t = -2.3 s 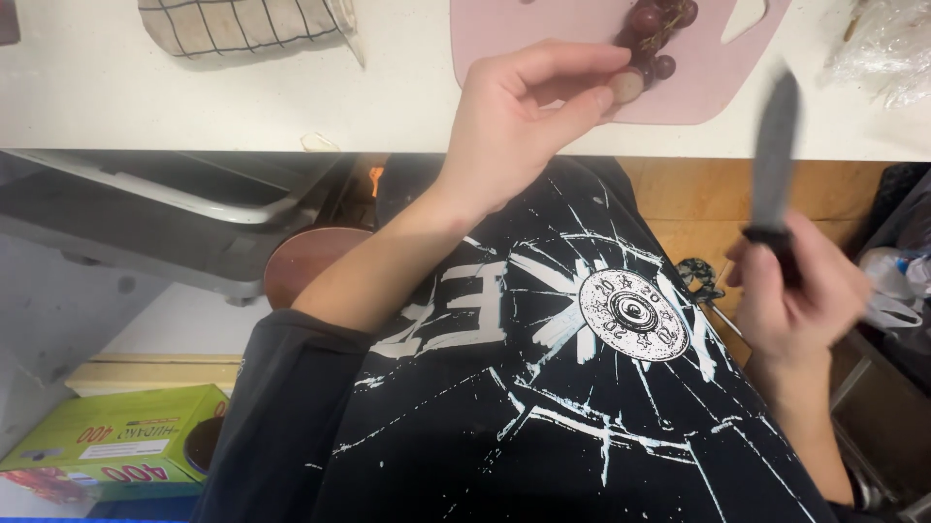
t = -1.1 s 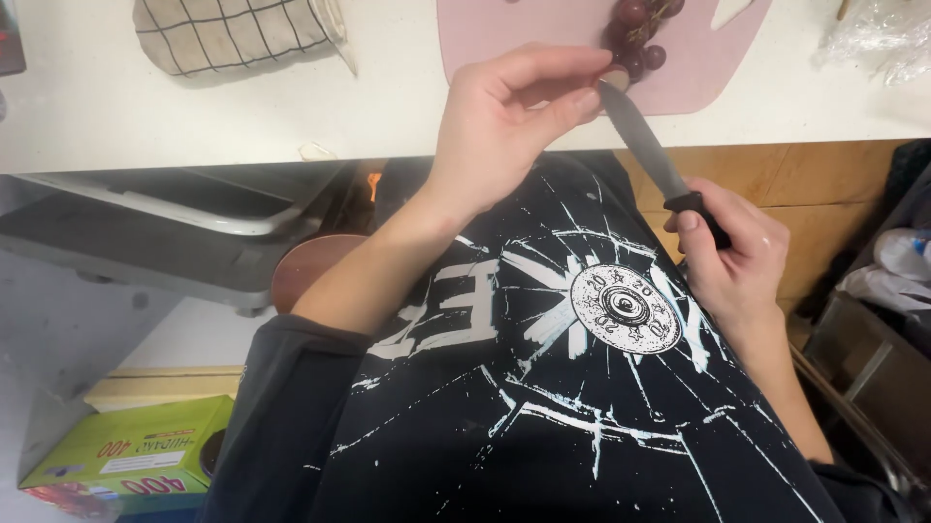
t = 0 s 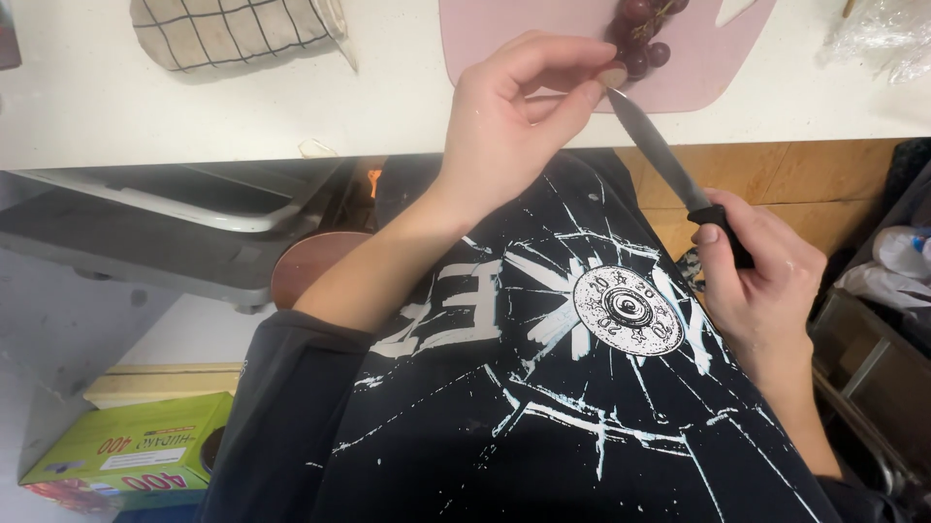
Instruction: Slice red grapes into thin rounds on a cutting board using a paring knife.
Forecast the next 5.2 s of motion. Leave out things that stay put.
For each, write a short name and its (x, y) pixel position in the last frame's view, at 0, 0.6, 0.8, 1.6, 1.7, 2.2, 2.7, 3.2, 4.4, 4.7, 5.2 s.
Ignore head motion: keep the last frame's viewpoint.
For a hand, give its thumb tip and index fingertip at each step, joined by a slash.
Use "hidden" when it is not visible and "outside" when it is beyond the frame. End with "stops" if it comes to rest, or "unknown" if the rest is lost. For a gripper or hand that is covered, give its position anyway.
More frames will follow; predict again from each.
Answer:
black-handled paring knife: (681, 183) (677, 182) (677, 182) (687, 187) (684, 185) (737, 179) (705, 110) (729, 102) (720, 111) (692, 182) (696, 200)
thin round grape slice: (611, 77) (609, 82) (609, 84) (605, 81) (606, 80) (610, 81) (642, 115) (650, 134) (645, 151) (608, 92) (604, 82)
left hand: (594, 90)/(607, 57) (589, 94)/(606, 55) (590, 93)/(607, 55) (587, 98)/(601, 55) (588, 96)/(602, 54) (592, 98)/(604, 54) (617, 125)/(636, 87) (616, 143)/(637, 108) (628, 156)/(640, 144) (595, 101)/(608, 88) (587, 92)/(591, 81)
right hand: (706, 221)/(709, 198) (704, 221)/(704, 195) (699, 218)/(702, 196) (703, 222)/(706, 205) (701, 221)/(704, 204) (746, 221)/(737, 203) (673, 162)/(681, 135) (667, 135)/(695, 112) (665, 152)/(689, 128) (706, 230)/(704, 221) (718, 250)/(729, 216)

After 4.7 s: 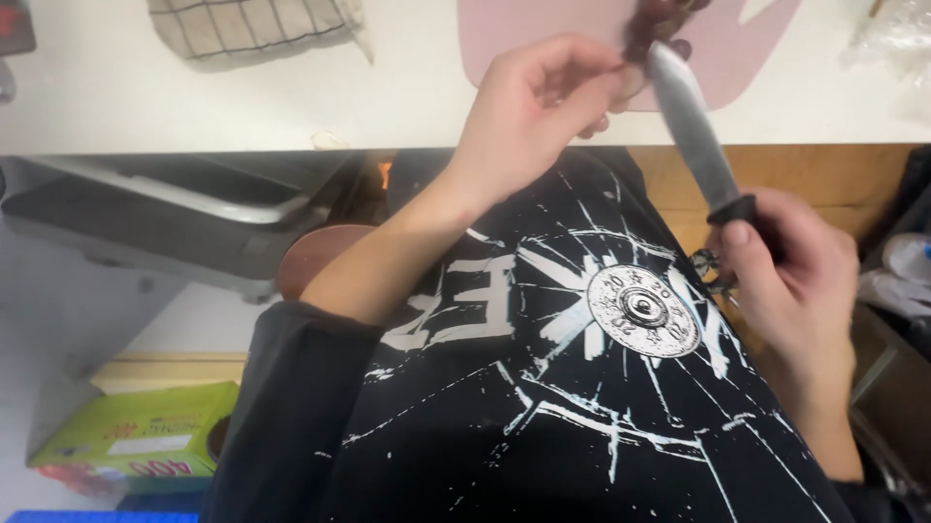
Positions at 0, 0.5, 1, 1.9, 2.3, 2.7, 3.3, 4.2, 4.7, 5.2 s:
black-handled paring knife: (713, 174) (717, 193) (715, 193) (708, 190) (710, 190) (706, 190) (717, 191) (694, 173) (690, 169) (670, 192)
thin round grape slice: (628, 80) (625, 69) (626, 72) (624, 84) (623, 80) (621, 81) (616, 70) (617, 52) (603, 36) (536, 16)
left hand: (616, 89)/(628, 76) (608, 79)/(612, 68) (616, 82)/(616, 73) (609, 91)/(614, 76) (609, 87)/(613, 76) (608, 89)/(610, 75) (597, 83)/(602, 69) (597, 75)/(601, 47) (581, 57)/(591, 29) (522, 29)/(529, 11)
right hand: (727, 224)/(725, 215) (739, 245)/(751, 210) (737, 243)/(745, 207) (731, 238)/(737, 208) (733, 236)/(739, 210) (728, 236)/(736, 207) (740, 238)/(736, 221) (714, 215)/(709, 193) (710, 209)/(703, 195) (682, 219)/(674, 214)

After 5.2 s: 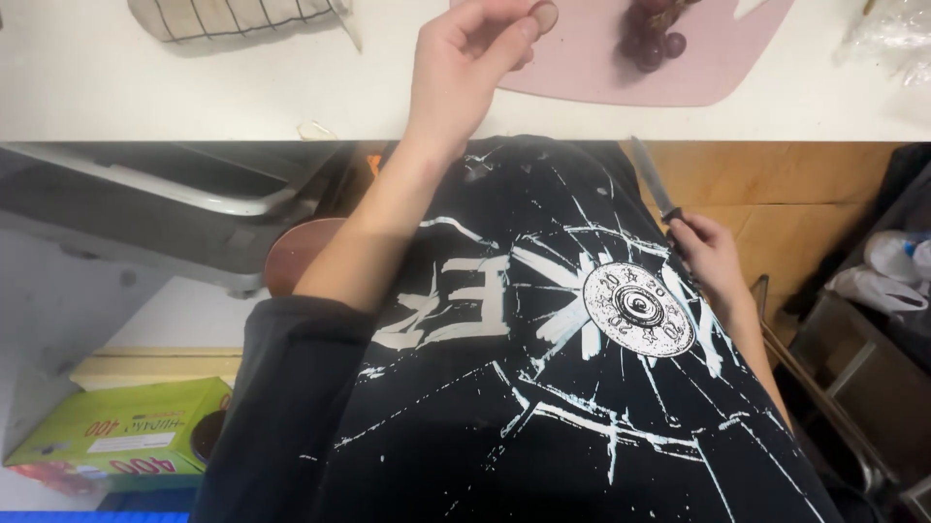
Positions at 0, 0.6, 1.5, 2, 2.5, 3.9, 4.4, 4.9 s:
black-handled paring knife: (662, 196) (692, 148) (706, 144) (707, 141) (780, 131) (770, 119) (812, 107) (752, 104)
thin round grape slice: (543, 16) (519, 3) hidden hidden (507, 18) (507, 18) hidden hidden
thin round grape slice: hidden hidden outside (619, 24) (675, 125) (593, 75) hidden hidden
left hand: (528, 28)/(536, 10) (523, 2)/(511, 12) outside (597, 46)/(616, 23) (649, 139)/(660, 107) (589, 78)/(592, 66) unknown
right hand: (673, 223)/(665, 217) (701, 178)/(695, 170) (715, 176)/(707, 170) (717, 176)/(707, 167) (747, 188)/(721, 178) (683, 178)/(694, 154) (723, 162)/(738, 147) (693, 177)/(707, 155)

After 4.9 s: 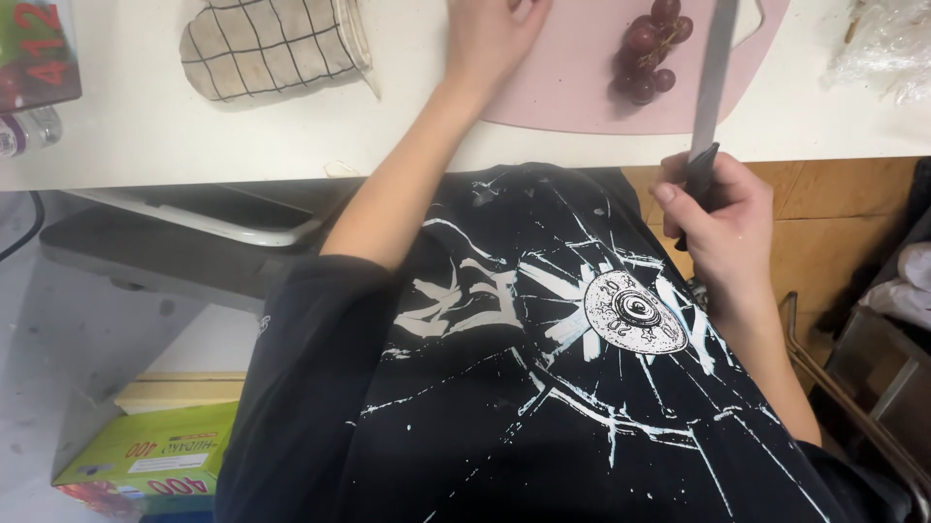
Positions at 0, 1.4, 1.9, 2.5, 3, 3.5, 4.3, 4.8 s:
black-handled paring knife: (704, 123) (660, 171) (663, 173) (662, 174) (664, 174) (661, 181) (668, 176) (684, 171)
left hand: outside (584, 88)/(585, 72) (583, 89)/(577, 71) (585, 90)/(578, 77) (586, 91)/(576, 80) (581, 88)/(579, 83) (583, 94)/(585, 82) unknown
right hand: (660, 190)/(671, 170) (676, 204)/(684, 195) (680, 204)/(688, 193) (679, 205)/(688, 193) (679, 205)/(689, 195) (678, 209)/(689, 196) (684, 206)/(694, 199) (703, 209)/(705, 197)

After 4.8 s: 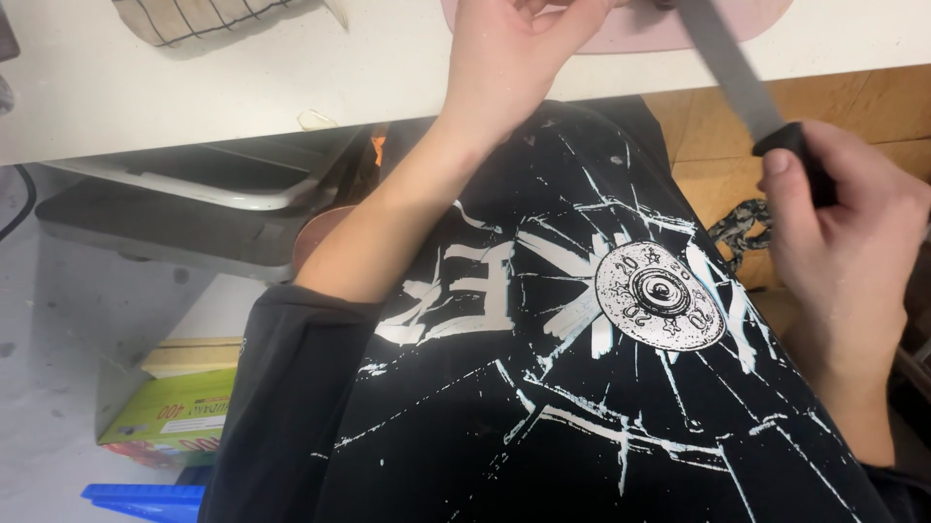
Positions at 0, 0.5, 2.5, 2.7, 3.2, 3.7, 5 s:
black-handled paring knife: (756, 105) (725, 110) (725, 123) (728, 110) (720, 110) stops
right hand: (784, 159)/(787, 140) (747, 154)/(764, 142) (752, 163)/(769, 153) (747, 153)/(768, 142) (741, 151)/(758, 144) (752, 155)/(763, 142) (747, 156)/(759, 145)

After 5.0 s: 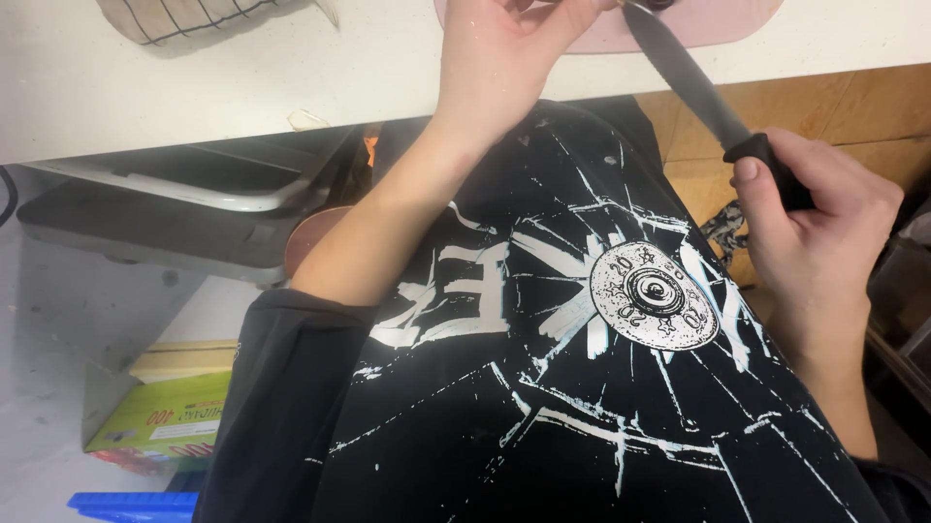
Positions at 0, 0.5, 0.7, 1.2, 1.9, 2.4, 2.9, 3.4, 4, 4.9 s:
black-handled paring knife: (723, 119) (677, 113) (687, 98) (698, 92) (731, 84) (752, 36) (714, 16) (686, 17) outside outside
right hand: (747, 160)/(759, 149) (694, 138)/(700, 126) (705, 132)/(715, 113) (714, 135)/(720, 115) (743, 127)/(746, 108) (767, 80)/(766, 68) (730, 67)/(726, 42) (703, 65)/(688, 57) (689, 47)/(669, 44) (652, 43)/(640, 36)

